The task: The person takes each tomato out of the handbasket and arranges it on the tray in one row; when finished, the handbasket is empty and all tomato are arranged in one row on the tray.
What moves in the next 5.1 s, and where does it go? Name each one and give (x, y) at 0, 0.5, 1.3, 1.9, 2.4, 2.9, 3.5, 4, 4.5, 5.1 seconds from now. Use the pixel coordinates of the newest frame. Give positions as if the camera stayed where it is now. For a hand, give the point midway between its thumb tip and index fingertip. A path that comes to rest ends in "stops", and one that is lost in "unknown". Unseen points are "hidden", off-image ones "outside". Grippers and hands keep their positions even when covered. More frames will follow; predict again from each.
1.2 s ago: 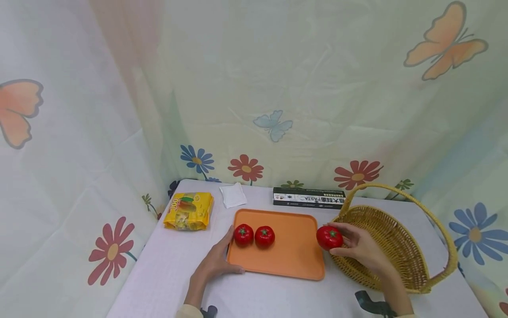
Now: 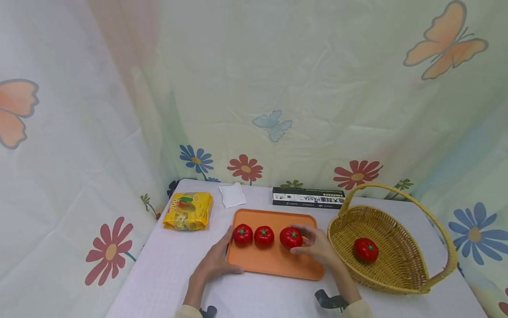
right hand: (301, 236) (297, 236) (296, 236) (296, 235) (296, 235) (297, 235) (297, 235) (298, 234) (303, 225) (339, 230)

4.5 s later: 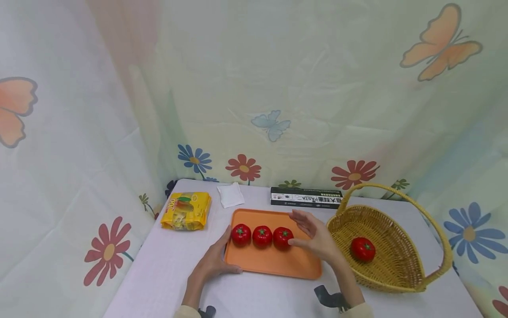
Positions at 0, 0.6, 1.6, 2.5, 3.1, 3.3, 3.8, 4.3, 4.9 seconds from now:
red tomato: (363, 249) (363, 249) (363, 249) (363, 249) (362, 248) (361, 248) (357, 245) (356, 243) (350, 241)
right hand: (301, 225) (337, 230) (359, 228) (362, 239) (363, 244) (362, 243) (363, 239) (362, 235) (357, 235)

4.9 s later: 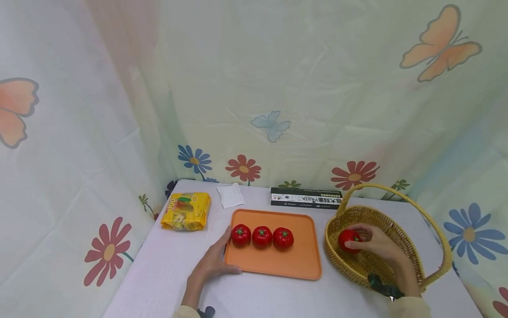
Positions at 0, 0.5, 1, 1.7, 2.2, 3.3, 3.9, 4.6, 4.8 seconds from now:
red tomato: (350, 241) (346, 240) (346, 234) (338, 228) (324, 229) (305, 228) (304, 232) (304, 237) (304, 237)
right hand: (357, 235) (352, 234) (352, 230) (346, 224) (333, 225) (312, 223) (312, 228) (313, 232) (313, 233)

